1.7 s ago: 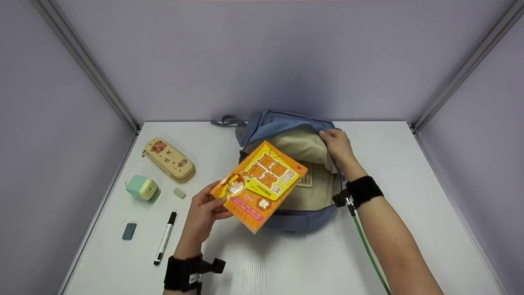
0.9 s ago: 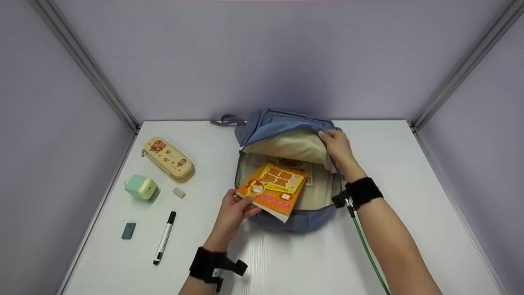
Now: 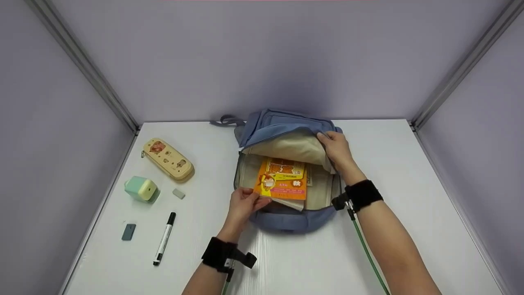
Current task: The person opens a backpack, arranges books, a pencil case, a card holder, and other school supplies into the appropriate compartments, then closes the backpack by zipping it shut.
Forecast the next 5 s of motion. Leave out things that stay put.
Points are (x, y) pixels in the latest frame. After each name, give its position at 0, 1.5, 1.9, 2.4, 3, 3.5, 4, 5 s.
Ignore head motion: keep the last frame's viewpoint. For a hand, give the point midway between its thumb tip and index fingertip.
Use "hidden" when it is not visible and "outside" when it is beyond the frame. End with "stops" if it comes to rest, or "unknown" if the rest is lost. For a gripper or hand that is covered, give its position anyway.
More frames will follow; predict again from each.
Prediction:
orange book: (282, 180) (290, 174) (289, 179) (289, 179) (289, 179) (289, 179) hidden hidden
left hand: (255, 191) (273, 184) (269, 182) (253, 169) (253, 161) (252, 177) (254, 192) (277, 205)
right hand: (323, 138) (322, 139) (323, 140) (319, 144) (319, 164) (316, 173) (316, 187) (349, 171)

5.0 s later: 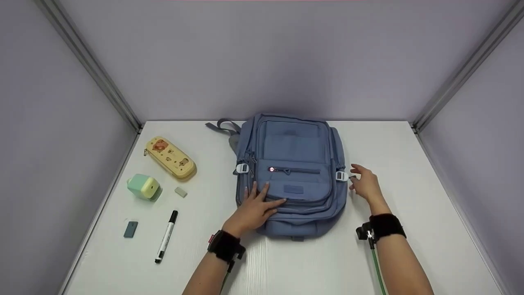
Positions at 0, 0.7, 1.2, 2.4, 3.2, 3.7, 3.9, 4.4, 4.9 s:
right hand: (352, 171) (344, 170) (344, 172) (348, 199) (347, 206) (348, 200) (347, 205) (336, 212) (324, 219)

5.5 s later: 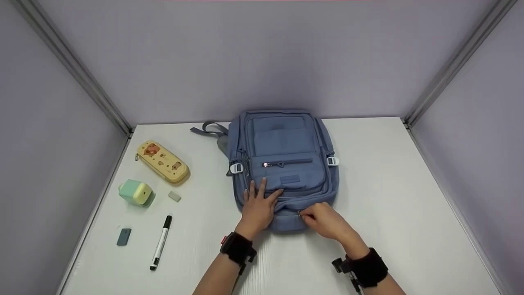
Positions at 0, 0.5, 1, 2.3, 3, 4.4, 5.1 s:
left hand: (278, 195) (286, 210) (296, 213) (282, 215) (256, 213) (237, 207) (228, 194)
right hand: (300, 218) (303, 221) (292, 225) (308, 205) (310, 205) (275, 208) (275, 208)

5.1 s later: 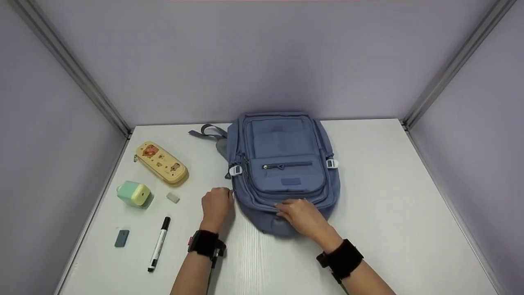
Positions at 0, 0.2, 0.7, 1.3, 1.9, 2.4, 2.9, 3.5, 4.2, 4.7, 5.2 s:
left hand: (227, 195) (226, 192) (224, 182) (223, 173) (228, 166) (245, 167) (242, 171) (241, 175) (241, 180) (241, 186) (243, 194)
right hand: (274, 210) (274, 211) (274, 211) (274, 211) (275, 210) (278, 210) (276, 211) (286, 195) (285, 198) unknown

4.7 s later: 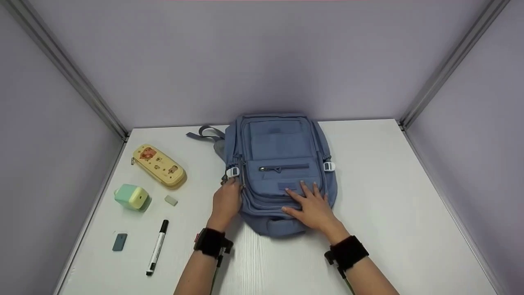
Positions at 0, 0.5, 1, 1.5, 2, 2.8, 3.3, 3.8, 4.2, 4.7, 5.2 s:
left hand: (239, 188) (242, 196) (243, 195) (240, 191) (246, 203) (264, 207) (261, 207) (257, 202) (256, 202) (256, 202) (260, 203)

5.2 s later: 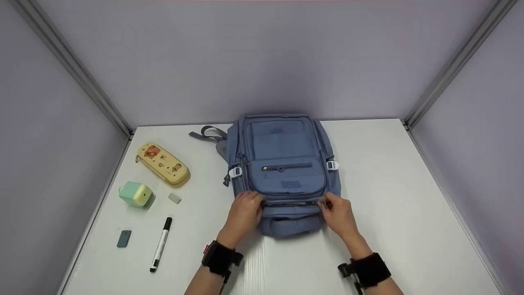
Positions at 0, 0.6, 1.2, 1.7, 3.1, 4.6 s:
left hand: (262, 202) (282, 204) (277, 211) (278, 212) (277, 210) (273, 162)
right hand: (318, 204) (324, 203) (335, 192) (335, 174) (330, 154) (317, 160)

